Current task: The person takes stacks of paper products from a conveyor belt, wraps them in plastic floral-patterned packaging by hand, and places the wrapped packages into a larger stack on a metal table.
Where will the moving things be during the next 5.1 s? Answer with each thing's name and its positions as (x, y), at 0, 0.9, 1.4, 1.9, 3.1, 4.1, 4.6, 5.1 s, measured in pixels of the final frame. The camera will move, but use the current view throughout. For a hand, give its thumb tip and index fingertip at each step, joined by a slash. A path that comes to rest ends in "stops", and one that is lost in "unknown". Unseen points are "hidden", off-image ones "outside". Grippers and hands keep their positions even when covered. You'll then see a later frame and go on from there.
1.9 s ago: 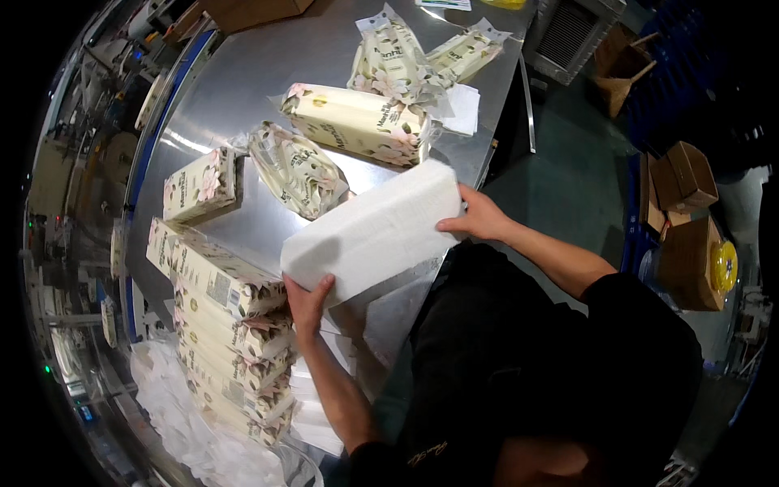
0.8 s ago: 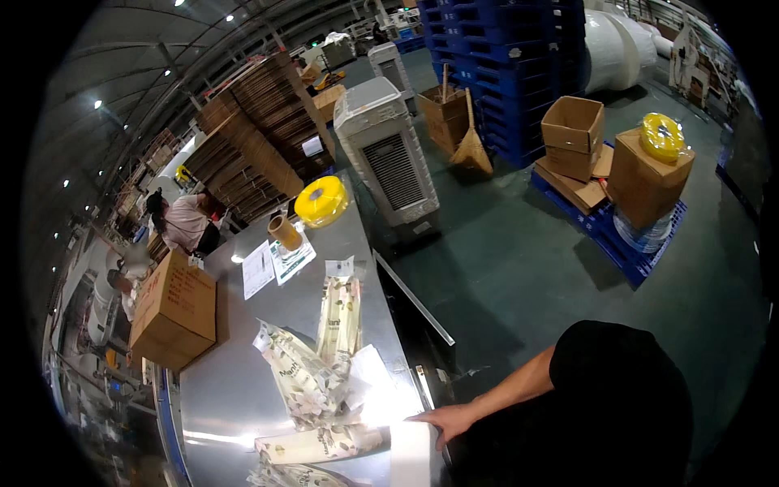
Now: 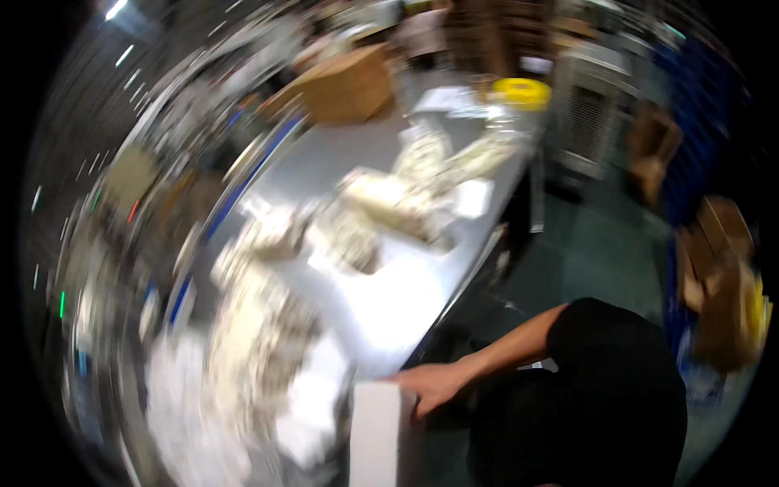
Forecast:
white paper tissue stack: (379, 444) outside outside hidden hidden hidden outside outside
right hand: (419, 418)/(373, 384) outside outside unknown

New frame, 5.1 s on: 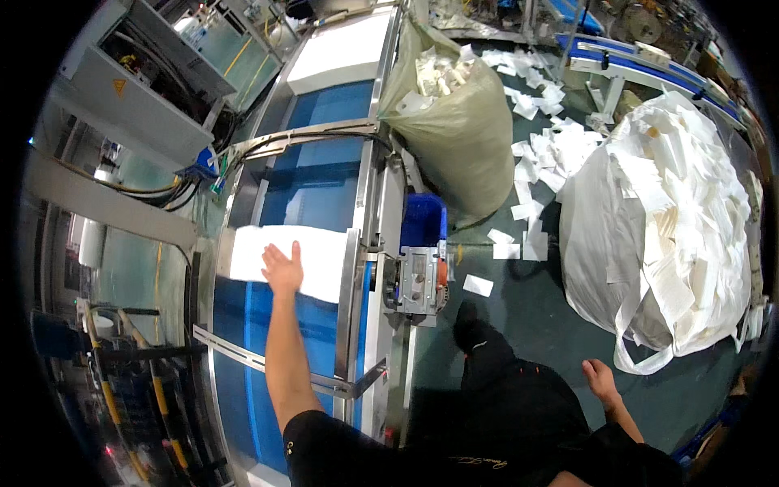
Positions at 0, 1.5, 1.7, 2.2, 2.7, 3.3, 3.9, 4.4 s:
left hand: (294, 249)/(267, 250) (709, 273)/(714, 260) (723, 295)/(727, 286) unknown
right hand: (583, 364)/(583, 366) (618, 416)/(612, 418) (622, 416)/(616, 418) (641, 427)/(637, 428) (685, 413)/(680, 416) unknown

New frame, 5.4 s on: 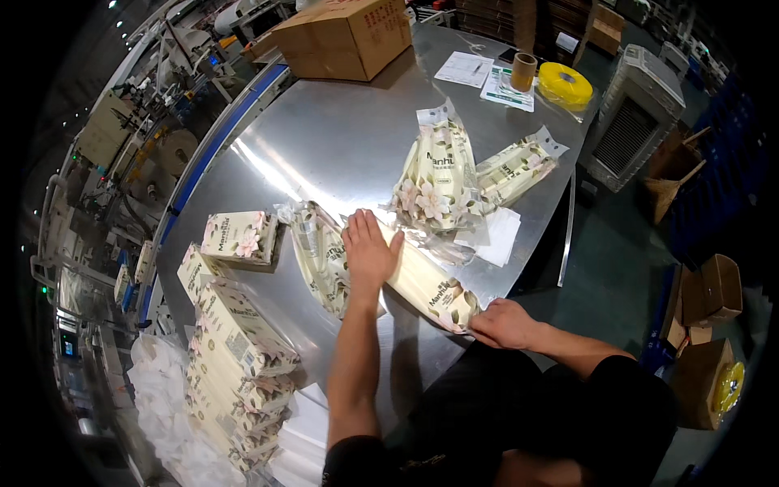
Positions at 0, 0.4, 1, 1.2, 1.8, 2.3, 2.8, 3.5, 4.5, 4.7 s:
floral plastic tissue package: (414, 275) (411, 273) (433, 398) (436, 397) (422, 399) (399, 398) (418, 396) (330, 346) (360, 345) (359, 351)
white paper tissue stack: hidden hidden hidden hidden (443, 369) (417, 363) (435, 369) hidden hidden hidden
left hand: (401, 236)/(367, 214) (398, 259)/(381, 234) (406, 398)/(442, 346) (395, 402)/(424, 351) (385, 413)/(384, 355) (376, 406)/(362, 357) (394, 411)/(388, 361) (275, 359)/(256, 344) (455, 346)/(435, 330) (446, 336)/(425, 327)
right hand: (474, 337)/(480, 330) (463, 317)/(476, 310) (454, 367)/(466, 366) (503, 379)/(515, 368) (571, 372)/(574, 356) (527, 392)/(499, 361) (490, 408)/(503, 395) (451, 309)/(430, 277) (441, 331)/(435, 323) (441, 335)/(440, 330)

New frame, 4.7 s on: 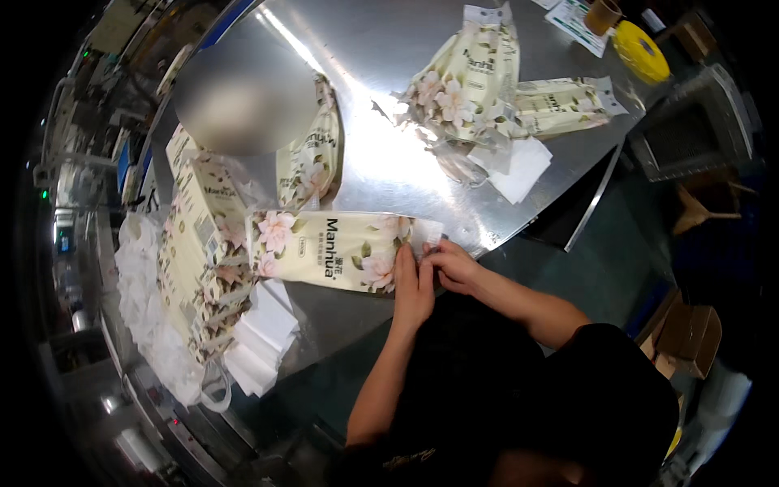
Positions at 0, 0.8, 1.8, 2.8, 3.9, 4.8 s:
floral plastic tissue package: (335, 251) (489, 95) (447, 120) stops
white paper tissue stack: hidden (325, 240) (349, 238) (373, 261) (349, 266) (326, 244)
left hand: (426, 264)/(408, 246) (431, 262)/(405, 243) (291, 251)/(286, 238) (300, 282)/(303, 276) (309, 238)/(288, 201) (309, 234)/(289, 198)
right hand: (423, 259)/(423, 254) outside (407, 240)/(418, 229) (441, 274)/(445, 229) (416, 318)/(411, 298) (284, 176)/(286, 174)

